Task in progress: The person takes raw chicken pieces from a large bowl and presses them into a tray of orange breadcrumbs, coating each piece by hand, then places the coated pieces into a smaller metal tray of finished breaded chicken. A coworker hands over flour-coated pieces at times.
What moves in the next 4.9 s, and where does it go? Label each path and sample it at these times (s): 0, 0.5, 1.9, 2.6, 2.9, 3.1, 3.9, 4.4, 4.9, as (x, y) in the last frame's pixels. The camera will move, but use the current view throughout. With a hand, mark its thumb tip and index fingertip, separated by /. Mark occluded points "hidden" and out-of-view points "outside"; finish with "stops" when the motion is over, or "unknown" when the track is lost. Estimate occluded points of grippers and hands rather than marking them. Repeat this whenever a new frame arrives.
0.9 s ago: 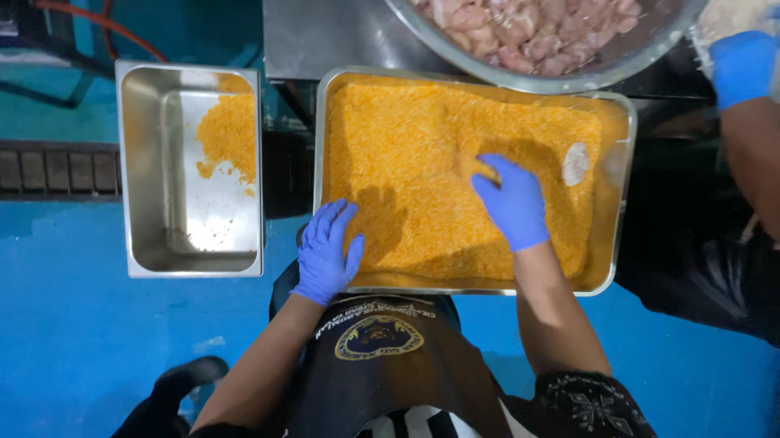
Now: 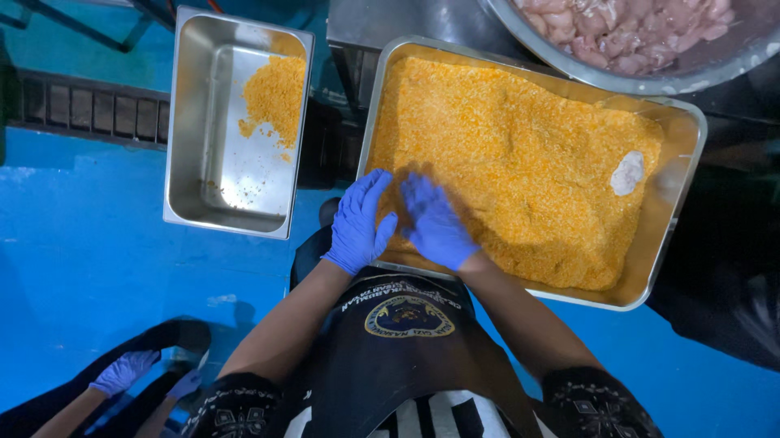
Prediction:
breaded chicken piece: hidden hidden hidden hidden (443, 194) (470, 164) (246, 50) hidden hidden
left hand: (392, 216)/(385, 176) (396, 214)/(389, 174) (397, 210)/(392, 177) (406, 201)/(397, 166) (395, 204)/(383, 166) (399, 210)/(395, 181) (395, 208)/(395, 199) (373, 229)/(371, 219) (384, 215)/(386, 202)
right hand: (413, 230)/(409, 192) (412, 201)/(407, 182) (392, 233)/(394, 181) (409, 206)/(393, 192) (447, 207)/(446, 188) (471, 178)/(476, 156) (241, 26)/(243, 26) (361, 113)/(362, 105) (403, 208)/(408, 199)

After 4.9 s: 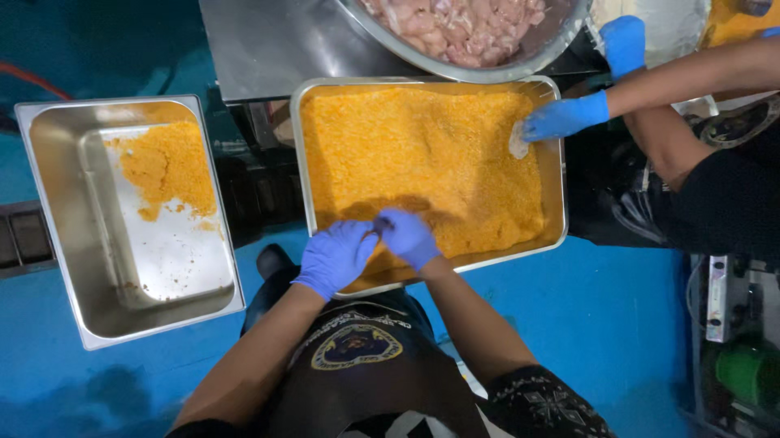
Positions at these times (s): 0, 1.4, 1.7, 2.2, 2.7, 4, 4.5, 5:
left hand: (374, 241)/(370, 229) (381, 213)/(374, 190) (378, 215)/(373, 192) (373, 213)/(367, 190) (372, 213)/(366, 189) (379, 209)/(371, 186) (372, 215)/(366, 192) (366, 222)/(361, 197)
right hand: (378, 228)/(378, 218) (412, 235)/(402, 221) (409, 251)/(409, 235) (401, 232)/(394, 221) (374, 248)/(358, 208) (397, 231)/(382, 217) (409, 207)/(405, 184) (376, 263)/(360, 218)

